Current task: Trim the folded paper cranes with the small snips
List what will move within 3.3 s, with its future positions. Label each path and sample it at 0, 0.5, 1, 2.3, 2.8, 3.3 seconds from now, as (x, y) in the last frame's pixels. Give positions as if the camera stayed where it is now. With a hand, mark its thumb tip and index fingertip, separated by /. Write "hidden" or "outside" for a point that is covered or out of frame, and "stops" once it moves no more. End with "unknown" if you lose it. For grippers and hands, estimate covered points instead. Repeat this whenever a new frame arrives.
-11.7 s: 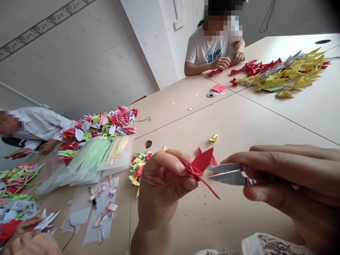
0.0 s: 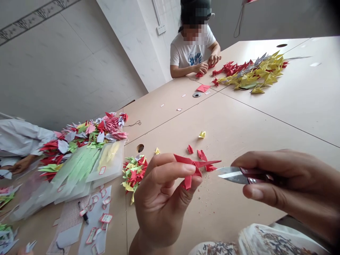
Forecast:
red paper crane: (193, 168) (199, 167) (184, 138) (191, 149) stops
small metal snips: (245, 176) (227, 157) (208, 137) (214, 138) (212, 136) (212, 133)
left hand: (210, 176)/(197, 174) (202, 193)/(195, 159) (193, 147)/(186, 146) (210, 150)/(191, 143) (208, 159)/(197, 149) (206, 159)/(200, 147)

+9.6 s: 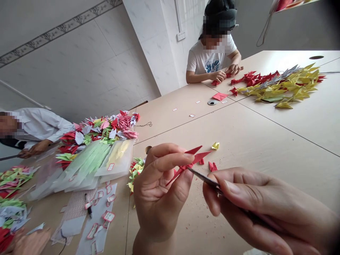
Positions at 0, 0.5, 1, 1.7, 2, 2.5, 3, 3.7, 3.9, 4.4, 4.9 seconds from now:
red paper crane: (187, 164) (189, 163) (193, 161) (196, 163) (198, 164) (199, 166) (200, 168) stops
small metal snips: (219, 188) (239, 174) (228, 165) (229, 164) (230, 167) (231, 169) (232, 170) (232, 173) stops
left hand: (191, 167)/(192, 159) (194, 169)/(188, 160) (201, 164)/(195, 154) (216, 171)/(199, 159) (216, 175)/(198, 160) (213, 175)/(197, 162) (218, 177)/(201, 160) (209, 174)/(201, 162) (210, 174)/(200, 161) (213, 177)/(203, 162) (213, 176)/(200, 162)
right hand: (207, 178)/(198, 214) (226, 186)/(216, 173) (229, 169)/(212, 162) (225, 163)/(209, 155) (229, 169)/(214, 162) (230, 173)/(214, 167) (231, 179)/(216, 172) (229, 175)/(216, 171) (229, 176)/(214, 170) (231, 179)/(216, 176) (228, 213)/(220, 174)

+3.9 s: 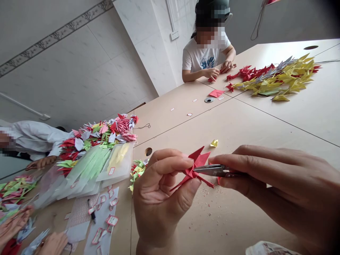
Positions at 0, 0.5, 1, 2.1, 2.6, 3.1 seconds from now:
red paper crane: (192, 169) (194, 169) (194, 170) (198, 167) (198, 169) (214, 167)
small metal snips: (225, 171) (225, 173) (225, 171) (232, 177) (231, 168) (265, 170)
left hand: (205, 174)/(191, 163) (208, 177)/(194, 163) (207, 176)/(190, 163) (209, 174)/(197, 164) (212, 178)/(194, 165) (222, 176)/(215, 168)
right hand: (222, 175)/(208, 170) (224, 177)/(210, 176) (225, 211)/(216, 173) (220, 215)/(213, 172) (225, 173)/(208, 165) (248, 190)/(241, 165)

